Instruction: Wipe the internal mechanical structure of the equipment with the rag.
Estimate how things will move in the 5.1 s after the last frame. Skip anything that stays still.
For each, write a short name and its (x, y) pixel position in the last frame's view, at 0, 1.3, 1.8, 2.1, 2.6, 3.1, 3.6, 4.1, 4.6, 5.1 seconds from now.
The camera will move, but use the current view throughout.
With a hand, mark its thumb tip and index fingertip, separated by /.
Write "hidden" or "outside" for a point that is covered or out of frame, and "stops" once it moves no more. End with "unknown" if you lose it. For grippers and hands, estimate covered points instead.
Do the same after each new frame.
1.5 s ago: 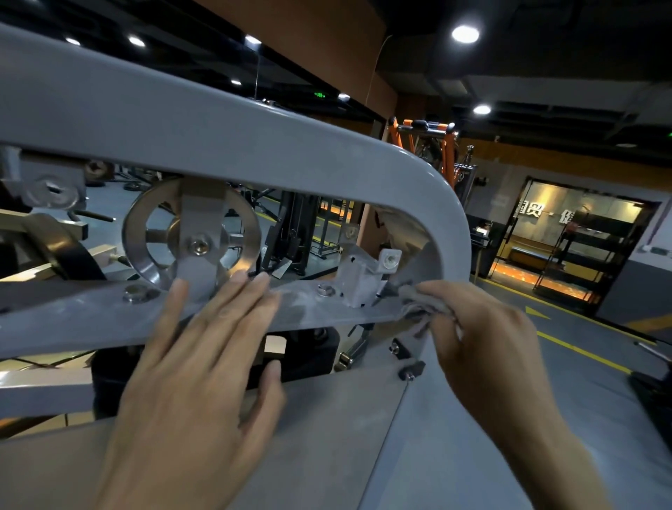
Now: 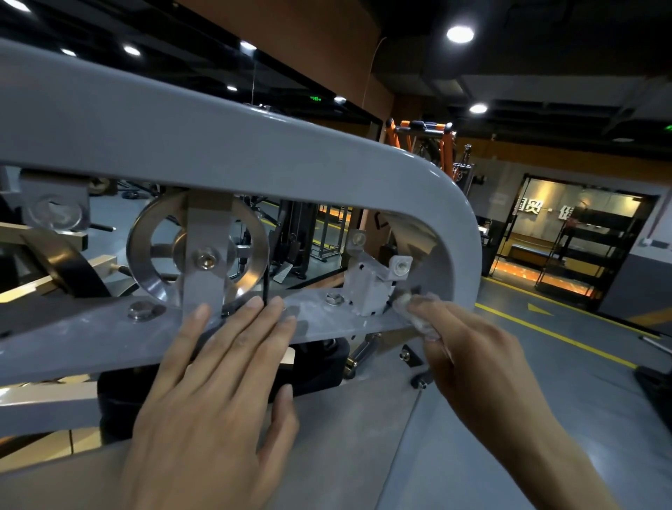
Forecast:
light gray rag: (414, 311) (399, 311) (423, 261) (370, 256) (375, 269) (416, 298) (398, 363) (385, 365) (341, 244) (351, 249)
left hand: (284, 385)/(285, 319) (306, 376)/(296, 315) (306, 376)/(296, 315) (304, 375)/(299, 314) (306, 375)/(304, 315) (310, 380)/(312, 318) (392, 392)/(372, 357) (353, 413)/(375, 352) (342, 243)/(324, 255) (354, 257)/(349, 252)
right hand: (439, 352)/(408, 314) (433, 370)/(405, 324) (419, 268)/(415, 246) (400, 272)/(374, 244) (407, 269)/(371, 256) (430, 311)/(414, 284) (417, 383)/(379, 334) (389, 378)/(363, 339) (421, 303)/(415, 297) (414, 323)/(410, 317)

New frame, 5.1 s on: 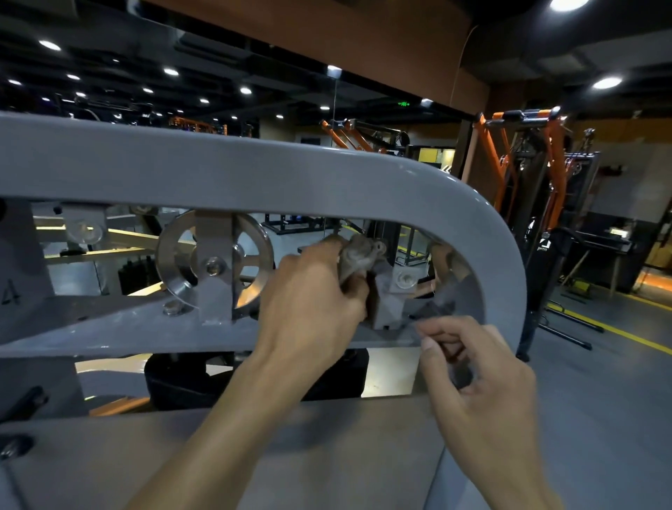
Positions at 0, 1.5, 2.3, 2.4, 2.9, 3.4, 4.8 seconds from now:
light gray rag: (358, 259) (358, 338) (334, 316) (335, 308) (353, 271) (352, 299) (336, 341)
left hand: (359, 267)/(358, 262) (353, 375)/(359, 353) (307, 313)/(325, 301) (311, 300)/(331, 289) (327, 265)/(352, 259) (329, 275)/(363, 279) (276, 401)/(341, 361)
right hand: (427, 343)/(419, 336) (427, 363)/(426, 343) (435, 361)/(421, 344) (434, 359)/(421, 343) (423, 361)/(421, 345) (430, 358)/(419, 345) (431, 366)/(417, 343)

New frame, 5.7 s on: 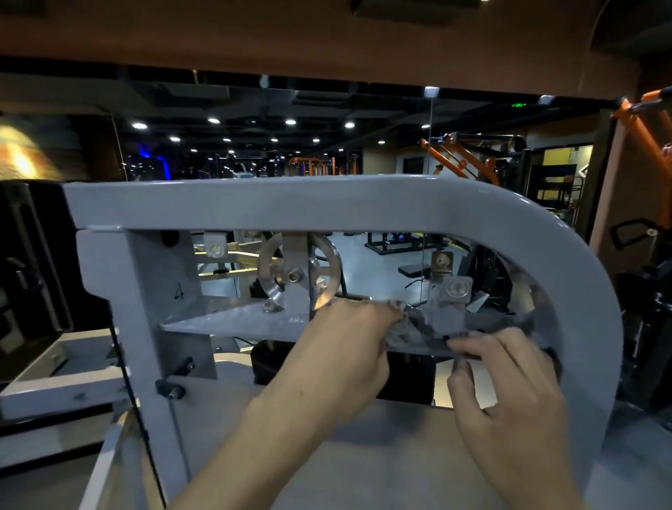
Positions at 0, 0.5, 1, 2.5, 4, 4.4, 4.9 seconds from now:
light gray rag: (404, 329) (370, 255) (354, 246) (336, 330) (303, 333) (279, 339) (228, 323)
left hand: (362, 332)/(395, 322) (350, 270)/(370, 270) (344, 290)/(353, 286) (302, 358)/(338, 328) (268, 353)/(301, 328) (242, 360)/(285, 313) (130, 363)/(143, 352)
right hand: (466, 359)/(453, 349) (468, 361)/(455, 349) (468, 362)/(452, 348) (463, 360)/(451, 351) (299, 376)/(296, 315) (285, 362)/(289, 313) (221, 340)/(238, 313)

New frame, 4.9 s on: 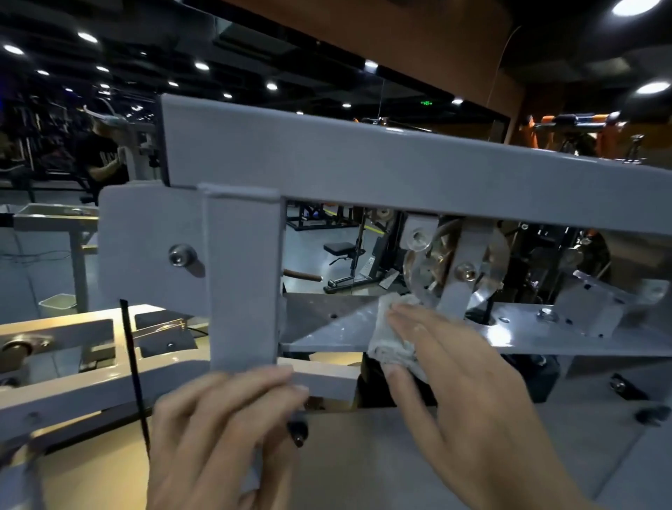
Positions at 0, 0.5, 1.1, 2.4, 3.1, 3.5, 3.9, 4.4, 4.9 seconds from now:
light gray rag: (392, 334) (345, 330) (308, 332) (298, 356) (302, 349) (296, 308) (299, 334) (307, 337) (323, 332)
left hand: (287, 411)/(319, 392) (248, 410)/(217, 345) (234, 405)/(233, 355) (209, 408)/(232, 371) (233, 410)/(256, 368) unknown
right hand: (400, 359)/(393, 320) (348, 342)/(339, 307) (311, 333)/(313, 352) (312, 367)/(290, 348) (323, 349)/(310, 360) (319, 298)/(344, 325) (308, 336)/(306, 347) (269, 379)/(307, 309) (268, 421)/(327, 304)

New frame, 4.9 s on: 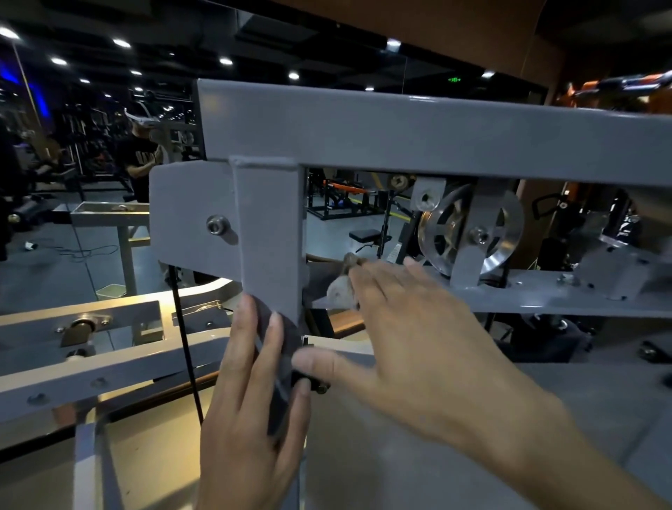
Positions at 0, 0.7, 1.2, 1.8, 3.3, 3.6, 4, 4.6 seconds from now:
light gray rag: (341, 289) (352, 282) (318, 266) (312, 274) (318, 226) (402, 302) (406, 294) (367, 267)
left hand: (307, 383)/(270, 314) (312, 385)/(274, 315) (304, 386)/(276, 316) (293, 383)/(279, 317) (299, 393)/(291, 321) (310, 398)/(301, 331) (312, 396)/(308, 328) (316, 395)/(314, 328)
right hand: (294, 355)/(346, 268) (308, 379)/(356, 246) (275, 344)/(314, 288) (318, 275)/(345, 303) (317, 234)/(315, 239) (435, 316)/(402, 285) (431, 329)/(400, 295) (379, 283)/(372, 283)

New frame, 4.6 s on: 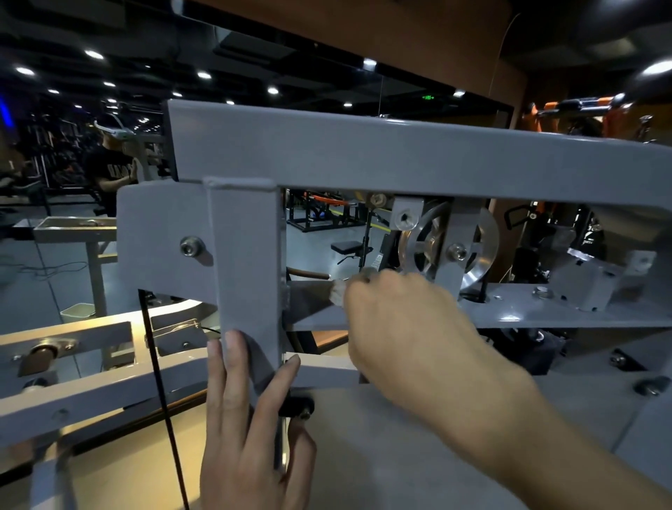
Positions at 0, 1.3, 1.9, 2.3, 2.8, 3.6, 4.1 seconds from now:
light gray rag: (349, 287) (556, 312) (485, 312) (442, 290) (384, 308) (530, 306) (627, 310)
left hand: (298, 423)/(294, 352) (324, 428)/(358, 361) (356, 421)/(383, 364) (351, 415)/(382, 368) (363, 414)/(391, 373) (416, 434)/(430, 373) (463, 426)/(470, 377)
right hand: (361, 304)/(353, 303) (570, 338)/(553, 305) (485, 320)/(491, 324) (435, 296)/(430, 284) (395, 316)/(383, 302) (560, 332)/(535, 304) (649, 332)/(615, 310)

